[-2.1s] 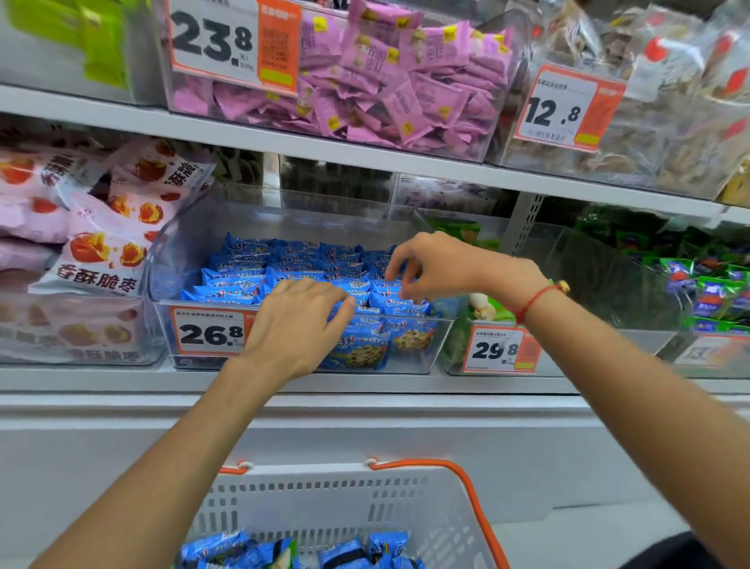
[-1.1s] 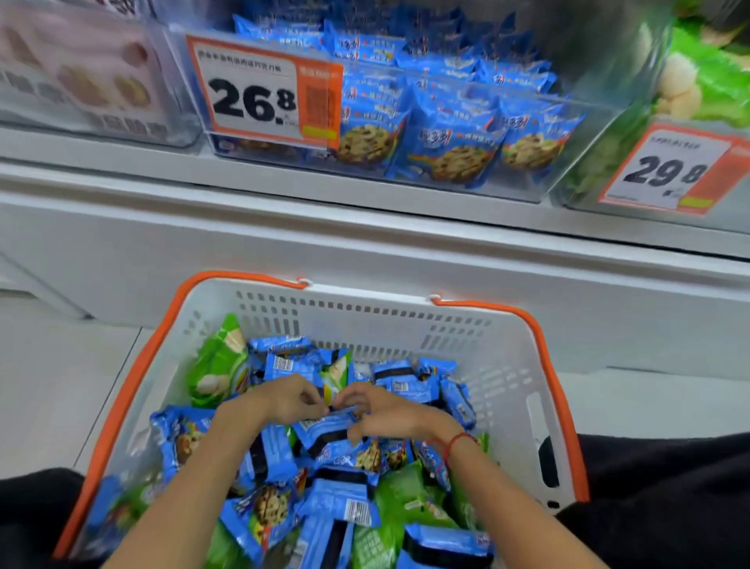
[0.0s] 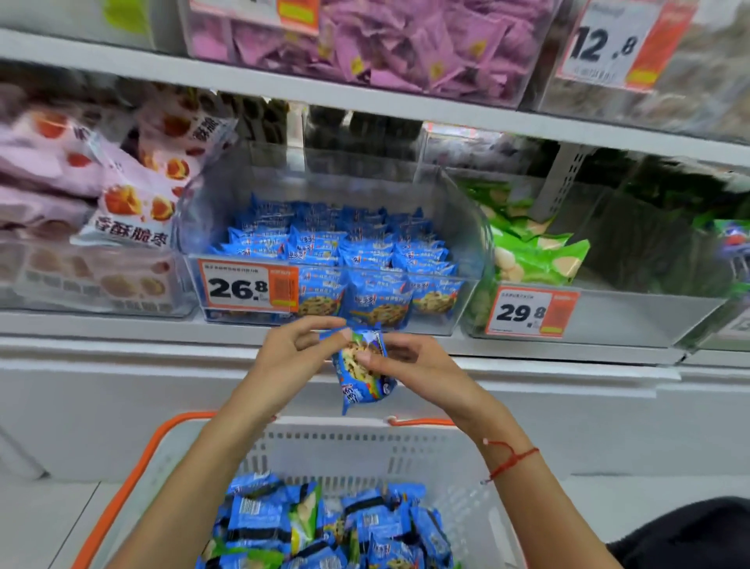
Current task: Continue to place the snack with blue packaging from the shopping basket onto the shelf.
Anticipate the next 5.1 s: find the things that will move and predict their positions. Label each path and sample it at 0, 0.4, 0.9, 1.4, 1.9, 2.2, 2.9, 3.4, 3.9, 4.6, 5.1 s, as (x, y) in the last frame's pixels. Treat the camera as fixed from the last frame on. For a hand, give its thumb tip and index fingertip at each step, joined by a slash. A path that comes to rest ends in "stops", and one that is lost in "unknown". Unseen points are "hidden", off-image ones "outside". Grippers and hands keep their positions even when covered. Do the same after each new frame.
blue cookie packet: (361, 367) (405, 271) (443, 210) (429, 263) (430, 260) (429, 275) (429, 289) (431, 293) (431, 311) stops
left hand: (350, 329)/(351, 323) (390, 274)/(385, 261) (388, 270)/(382, 267) (379, 293)/(379, 283) (369, 293)/(378, 281) (369, 294)/(377, 282) (404, 264)/(403, 269) (442, 278)/(440, 278) (425, 273)/(426, 264) (407, 266)/(414, 263) (313, 378)/(319, 378)
right hand: (359, 358)/(352, 350) (404, 268)/(412, 238) (447, 227)/(460, 211) (429, 274)/(423, 254) (425, 263)/(416, 246) (430, 277)/(430, 254) (426, 256)/(423, 260) (444, 270)/(447, 266) (446, 268)/(431, 257) (438, 275)/(430, 269) (361, 418)/(357, 415)

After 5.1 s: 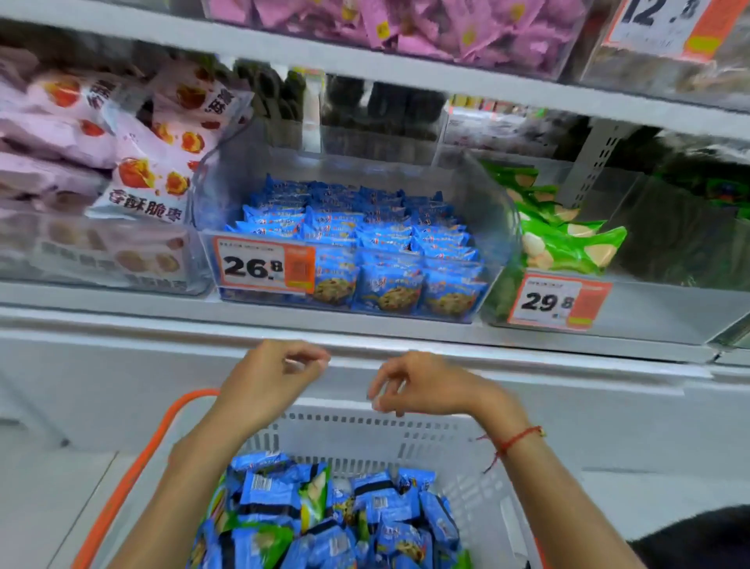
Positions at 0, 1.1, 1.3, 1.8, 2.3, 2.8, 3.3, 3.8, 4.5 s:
blue cookie packet: hidden (338, 499) (356, 458) (333, 308) (329, 179) (299, 173) (293, 175) (291, 160) (295, 161)
left hand: (327, 363)/(333, 364) (324, 519)/(337, 464) (339, 460)/(339, 434) (318, 294)/(313, 295) (244, 169)/(241, 156) (223, 176)/(215, 156) stops
right hand: (375, 406)/(371, 403) (348, 486)/(363, 494) (358, 433)/(362, 471) (331, 327)/(343, 284) (316, 190)/(327, 158) (284, 180)/(292, 160) (289, 175)/(285, 149) (290, 161)/(287, 149) (301, 176)/(288, 136)

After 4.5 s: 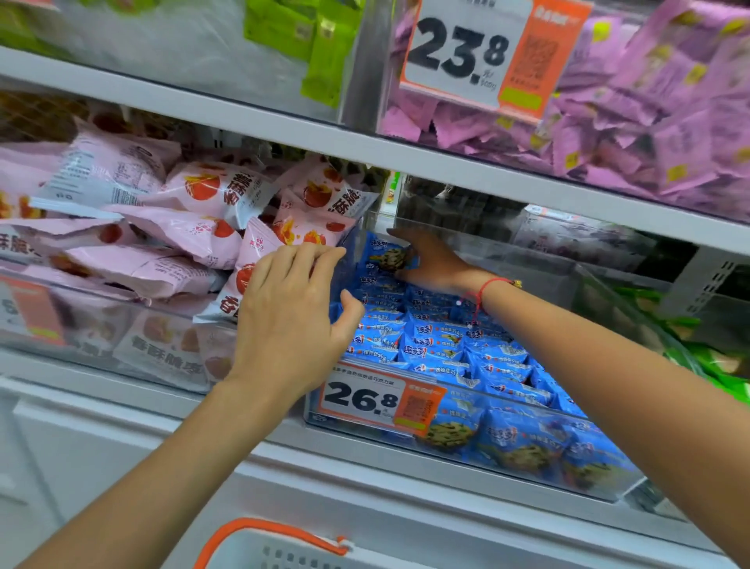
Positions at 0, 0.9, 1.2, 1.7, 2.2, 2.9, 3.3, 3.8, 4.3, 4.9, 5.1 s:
blue cookie packet: outside outside outside outside outside outside (451, 378) (390, 264) (376, 262) stops
left hand: (342, 287)/(332, 254) outside/(334, 568) outside outside outside outside/(396, 530) (362, 341)/(362, 328) (323, 301)/(325, 259) stops
right hand: (397, 274)/(387, 231) outside outside outside outside (434, 556)/(443, 526) (457, 372)/(455, 335) (391, 264)/(397, 248) (381, 275)/(374, 244) (374, 268)/(382, 241) (381, 257)/(381, 241)

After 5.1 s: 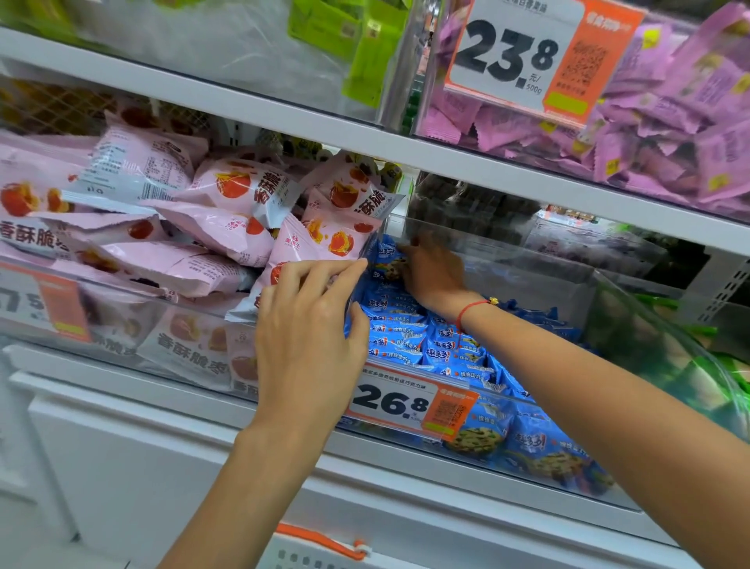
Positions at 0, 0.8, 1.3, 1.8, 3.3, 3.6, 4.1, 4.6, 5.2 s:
blue cookie packet: outside outside outside outside (427, 279) (403, 266) (395, 267) (402, 269) (402, 269)
left hand: (354, 302)/(358, 258) (374, 344)/(371, 299) outside outside (350, 321)/(353, 274) (346, 323)/(348, 275) (348, 322)/(349, 274) (357, 316)/(348, 272) outside
right hand: (400, 259)/(399, 243) (447, 367)/(451, 354) outside outside (426, 275)/(435, 256) (403, 268)/(405, 252) (407, 271)/(392, 255) (436, 324)/(426, 296) outside

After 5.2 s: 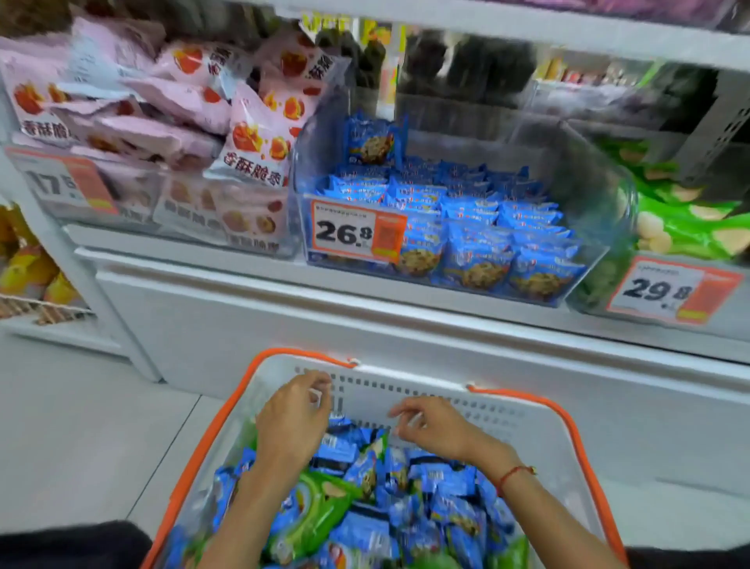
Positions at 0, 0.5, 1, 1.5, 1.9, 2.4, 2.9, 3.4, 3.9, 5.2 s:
blue cookie packet: hidden (398, 513) (409, 428) (391, 338) (374, 189) (369, 139) (364, 147) stops
blue cookie packet: hidden hidden (374, 486) (374, 486) (374, 486) (374, 486) (374, 486) (374, 486) (374, 486) (389, 399)
green snack packet: (311, 514) (325, 528) (323, 506) stops
left hand: (324, 391)/(333, 377) (360, 491)/(347, 489) (368, 417)/(367, 412) (383, 330)/(387, 324) (376, 168)/(368, 164) (305, 175)/(299, 133) (305, 176)/(297, 134) (311, 180)/(291, 134) (357, 354)/(366, 351) (352, 362)/(358, 392)
right hand: (399, 426)/(387, 419) (394, 504)/(385, 501) (416, 428)/(418, 418) (402, 333)/(399, 311) (380, 205)/(381, 168) (369, 147)/(368, 129) (372, 156)/(362, 133) (381, 170)/(377, 133) (402, 369)/(405, 357) (386, 394)/(401, 390)

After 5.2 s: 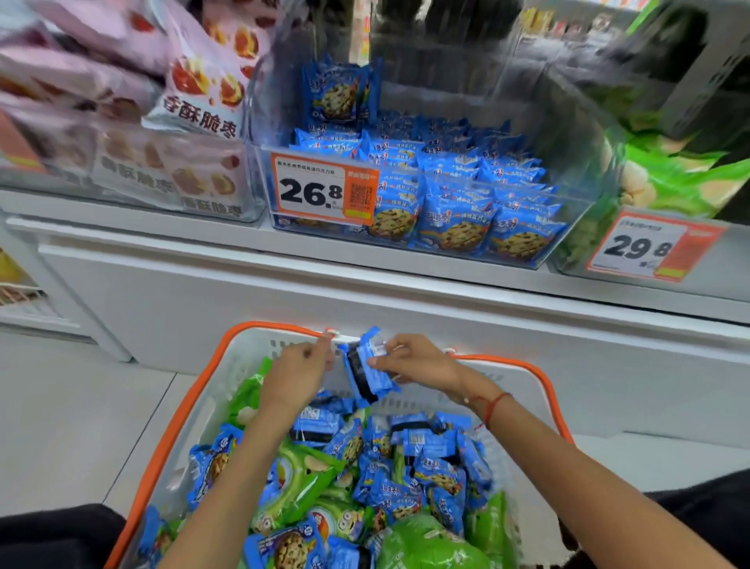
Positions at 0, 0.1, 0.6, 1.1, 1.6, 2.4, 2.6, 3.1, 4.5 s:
blue cookie packet: (366, 367) (363, 335) (354, 304) (385, 230) (356, 73) (319, 94) (323, 99) (314, 88) hidden
left hand: (328, 331)/(335, 361) (319, 303)/(348, 358) (325, 293)/(339, 296) (387, 271)/(379, 255) (264, 127)/(248, 75) (267, 131)/(246, 82) (266, 132)/(244, 81) (267, 129)/(230, 70) (363, 449)/(348, 429)
right hand: (364, 361)/(379, 357) (362, 341)/(376, 329) (392, 275)/(382, 261) (396, 234)/(409, 208) (363, 78)/(361, 53) (320, 117)/(313, 83) (322, 117)/(315, 87) (351, 116)/(338, 78) (417, 468)/(422, 433)

